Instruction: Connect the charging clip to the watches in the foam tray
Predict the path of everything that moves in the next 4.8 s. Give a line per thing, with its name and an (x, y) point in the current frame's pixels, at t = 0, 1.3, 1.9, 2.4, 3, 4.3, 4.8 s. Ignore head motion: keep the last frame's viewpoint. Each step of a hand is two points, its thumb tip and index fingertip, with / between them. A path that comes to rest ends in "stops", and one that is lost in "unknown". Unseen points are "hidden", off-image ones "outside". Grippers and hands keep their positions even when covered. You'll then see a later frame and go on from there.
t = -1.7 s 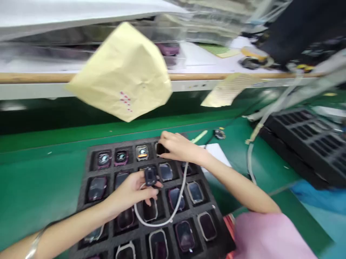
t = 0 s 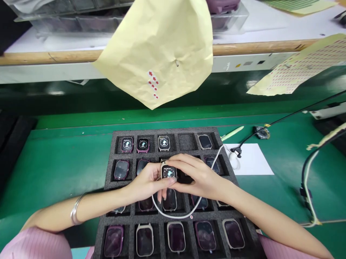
black charging clip with white cable: hidden hidden (172, 171) (186, 175) hidden hidden hidden
cream-cased smartwatch: (169, 173) (174, 178) (193, 142) (196, 147) stops
cream-cased smartwatch: (205, 142) (205, 142) (207, 143) (209, 143) (184, 179) (181, 183) (196, 218)
left hand: (182, 180)/(173, 181) (183, 184)/(173, 183) (185, 194)/(180, 180) (200, 195)/(195, 184) (196, 203)/(192, 183) (195, 189)/(188, 193) (208, 235)/(202, 227)
right hand: (170, 183)/(165, 165) (170, 185)/(167, 168) (184, 149)/(183, 136) (208, 148)/(203, 138) (185, 185)/(180, 171) (225, 177)/(216, 165) (209, 254)/(187, 199)

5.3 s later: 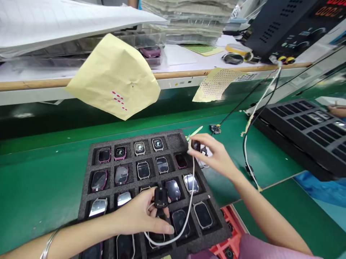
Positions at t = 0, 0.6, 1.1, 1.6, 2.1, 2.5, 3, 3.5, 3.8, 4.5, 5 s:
black charging clip with white cable: (161, 197) hidden hidden (148, 171) (146, 166) (140, 170) (143, 174) (146, 169) hidden hidden hidden
purple-cased smartwatch: (181, 160) (181, 160) (176, 145) (156, 174) (161, 170) (158, 175) (157, 193) (163, 160) (149, 174) (147, 177) (148, 177)
dark grey foam tray: (146, 190) (144, 187) (143, 170) stops
left hand: (174, 236)/(170, 206) (161, 247)/(173, 217) (159, 229)/(166, 183) (164, 191)/(160, 175) (157, 177)/(154, 170) (154, 174)/(150, 176) (160, 194)/(150, 182) (163, 189)/(160, 169) (164, 191)/(161, 169) (157, 179)/(155, 186) (158, 179)/(155, 187)
right hand: (189, 150)/(188, 141) (182, 161)/(175, 156) (176, 152)/(175, 143) (159, 181)/(153, 167) (163, 174)/(158, 166) (161, 176)/(152, 170) (164, 203)/(149, 181) (166, 165)/(160, 155) (152, 179)/(145, 164) (150, 185)/(143, 168) (150, 188)/(144, 168)

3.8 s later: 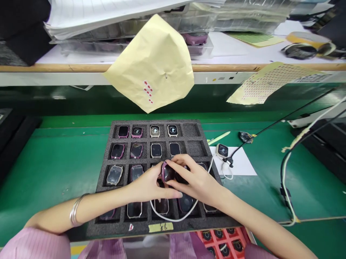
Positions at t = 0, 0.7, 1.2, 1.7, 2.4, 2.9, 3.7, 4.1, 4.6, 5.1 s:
purple-cased smartwatch: (167, 173) (167, 177) (167, 177) (167, 178) (167, 193) (176, 175) (188, 157) (193, 148) stops
cream-cased smartwatch: (175, 149) (175, 149) (175, 149) (175, 149) (175, 149) (175, 149) (176, 149) (179, 150) (161, 171) (159, 172)
left hand: (182, 196)/(180, 171) (178, 182)/(173, 188) (178, 182)/(172, 188) (176, 182)/(174, 182) (174, 205)/(174, 207) (186, 179)/(179, 184) (178, 192)/(174, 181) (171, 191)/(173, 177) (170, 179)/(166, 179) (167, 174)/(163, 178)
right hand: (171, 180)/(165, 163) (168, 186)/(164, 167) (168, 188)/(164, 166) (165, 191)/(163, 166) (178, 201)/(167, 182) (176, 191)/(172, 169) (178, 156)/(175, 146) (176, 159)/(176, 147) (165, 180)/(158, 164) (160, 178)/(155, 163)

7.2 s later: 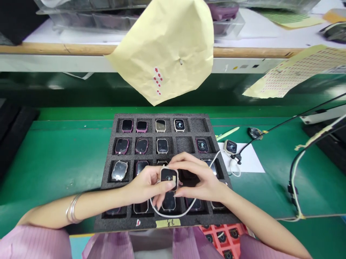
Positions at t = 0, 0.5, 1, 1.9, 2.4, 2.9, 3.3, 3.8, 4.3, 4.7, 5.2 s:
black charging clip with white cable: hidden hidden hidden (162, 171) (157, 167) (153, 163) (149, 160) (140, 171) (141, 176) (144, 172) (146, 171)
cream-cased smartwatch: (169, 178) (170, 183) (170, 187) (182, 145) stops
cream-cased smartwatch: (162, 145) (162, 145) (162, 145) (162, 145) (158, 152) (156, 182) (159, 161) (157, 178) (155, 192) (154, 191) (152, 174)
left hand: (176, 182)/(172, 185) (176, 188)/(173, 188) (175, 189)/(173, 193) (175, 182)/(170, 175) unknown
right hand: (175, 193)/(167, 168) (180, 195)/(169, 172) (180, 191)/(169, 173) (184, 150)/(183, 140) (163, 152)/(158, 147) (160, 186)/(153, 169) (161, 170)/(158, 152) (162, 184)/(151, 165) (158, 212)/(149, 180) (158, 209)/(148, 176) (156, 181)/(150, 163)

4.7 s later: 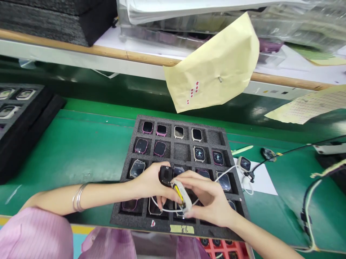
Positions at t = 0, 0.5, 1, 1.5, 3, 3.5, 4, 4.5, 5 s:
black charging clip with white cable: (166, 176) (168, 174) hidden hidden hidden (156, 171) (154, 172) hidden hidden
cream-cased smartwatch: (182, 196) (177, 178) (168, 175) (174, 177) (174, 179) (183, 151) stops
purple-cased smartwatch: (159, 148) (159, 148) (159, 148) (159, 148) (159, 148) (159, 148) (160, 147) (156, 173) (155, 175)
left hand: (183, 198)/(172, 178) (179, 205)/(182, 182) (182, 193)/(178, 187) (184, 184)/(178, 186) (181, 187)/(171, 189) (168, 187)/(164, 175) (165, 190)/(160, 179) (164, 186)/(160, 179) (162, 179)/(159, 181)
right hand: (187, 214)/(176, 179) (179, 186)/(175, 167) (173, 182)/(165, 169) (178, 182)/(169, 167) (174, 187)/(170, 169) (176, 153)/(174, 143) (159, 152)/(162, 145) (154, 181)/(152, 165) (155, 182)/(152, 166)

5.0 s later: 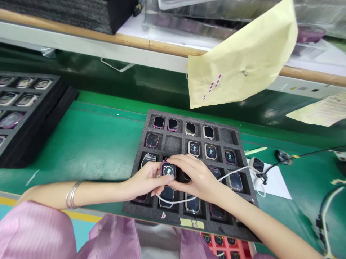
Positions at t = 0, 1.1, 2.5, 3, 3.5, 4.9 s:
purple-cased smartwatch: (168, 170) (169, 172) hidden (170, 145) stops
purple-cased smartwatch: (152, 140) (152, 140) (153, 140) (150, 169) (151, 172) (152, 180)
left hand: (177, 174)/(172, 177) (177, 176)/(171, 179) (158, 188)/(158, 175) (160, 175)/(154, 174) (159, 178)/(154, 180) (159, 184)/(155, 185)
right hand: (168, 178)/(166, 162) (167, 184)/(167, 165) (152, 150)/(155, 141) (153, 174)/(148, 161) (153, 179)/(149, 165) (152, 193)/(150, 173)

